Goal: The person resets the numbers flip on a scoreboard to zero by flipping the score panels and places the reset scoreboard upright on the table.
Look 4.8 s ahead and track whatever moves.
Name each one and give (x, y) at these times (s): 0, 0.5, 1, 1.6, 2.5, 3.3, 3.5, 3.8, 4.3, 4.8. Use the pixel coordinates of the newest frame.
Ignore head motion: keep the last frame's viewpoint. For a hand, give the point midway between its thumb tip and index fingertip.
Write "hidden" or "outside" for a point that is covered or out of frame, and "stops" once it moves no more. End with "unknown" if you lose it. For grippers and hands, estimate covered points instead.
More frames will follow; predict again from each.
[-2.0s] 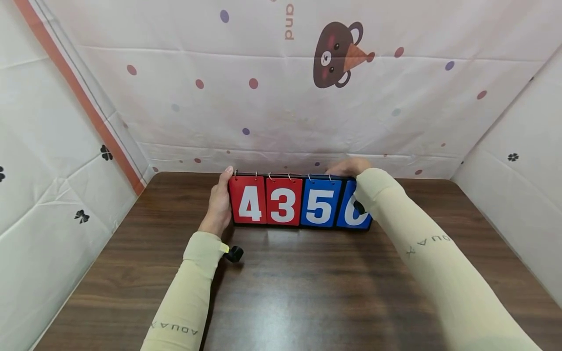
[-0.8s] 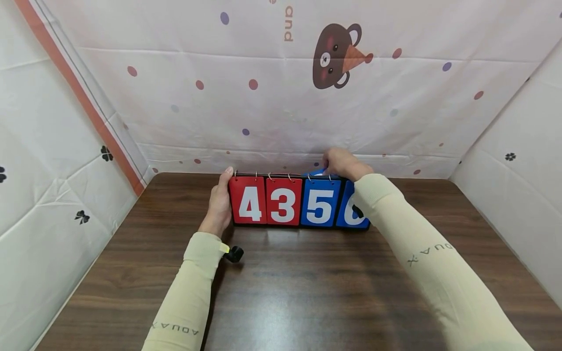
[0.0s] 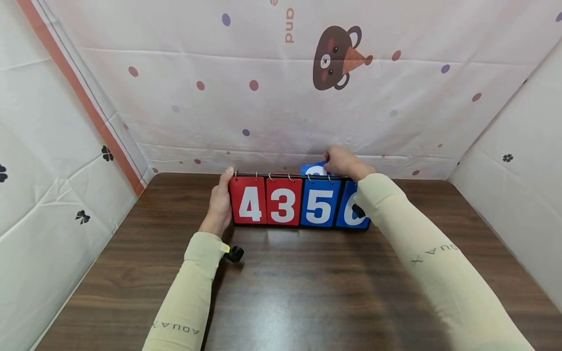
blue number card (4 front, 5 back): (315, 170) (317, 161) (322, 150) (323, 145) (322, 176) (321, 197) (320, 202) (320, 206) stops
right hand: (329, 166) (329, 147) (338, 130) (341, 127) (327, 175) (324, 218) (322, 226) (322, 233) stops

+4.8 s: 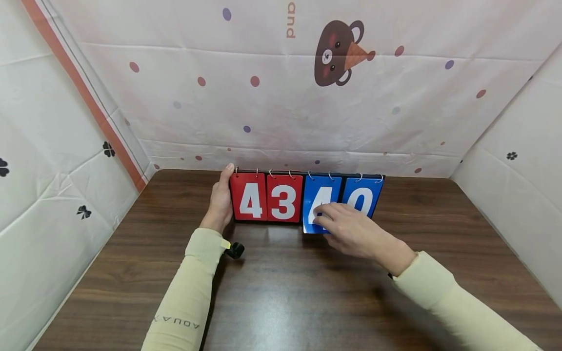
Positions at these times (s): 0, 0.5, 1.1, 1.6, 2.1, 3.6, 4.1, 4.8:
right hand: (321, 234) (321, 236) (319, 225) (317, 200) (319, 174) (315, 161) (314, 169) (318, 175)

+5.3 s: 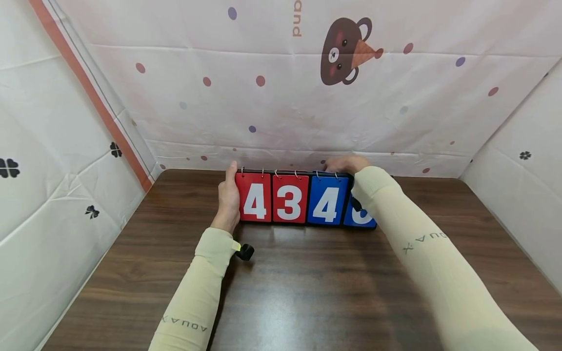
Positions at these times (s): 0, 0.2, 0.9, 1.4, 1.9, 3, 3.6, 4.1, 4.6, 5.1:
blue number card (3 front, 4 back): hidden hidden (322, 167) (322, 166) (321, 165) (326, 151) (331, 141) (333, 144) (332, 152) (329, 170)
right hand: (324, 177) (326, 173) (325, 162) (326, 161) (327, 164) (336, 135) (347, 120) (348, 125) (343, 135) (346, 170)

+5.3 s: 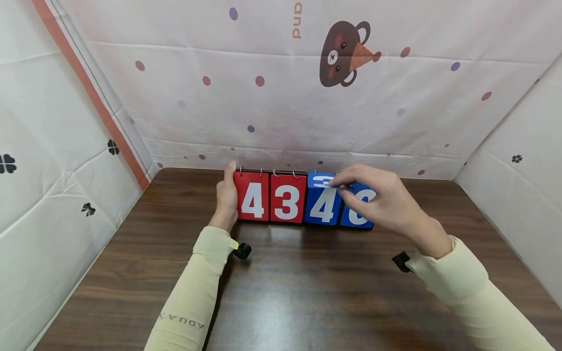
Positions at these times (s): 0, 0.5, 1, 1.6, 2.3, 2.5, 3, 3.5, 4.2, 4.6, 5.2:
blue number card (3 front, 4 back): (324, 181) (322, 197) (323, 203) stops
right hand: (340, 191) (333, 223) (329, 235) (328, 233) (326, 228) (327, 213) (326, 174) (320, 165) (317, 166) (316, 170) unknown

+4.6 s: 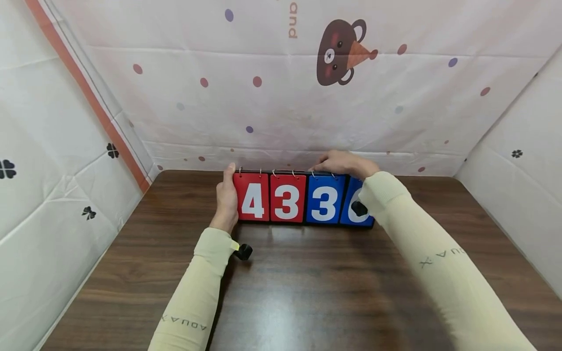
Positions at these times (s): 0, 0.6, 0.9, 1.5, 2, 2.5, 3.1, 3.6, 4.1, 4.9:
blue number card (3 on back): hidden hidden hidden hidden (322, 170) (322, 167) (320, 165) (322, 158) (322, 144) (329, 149)

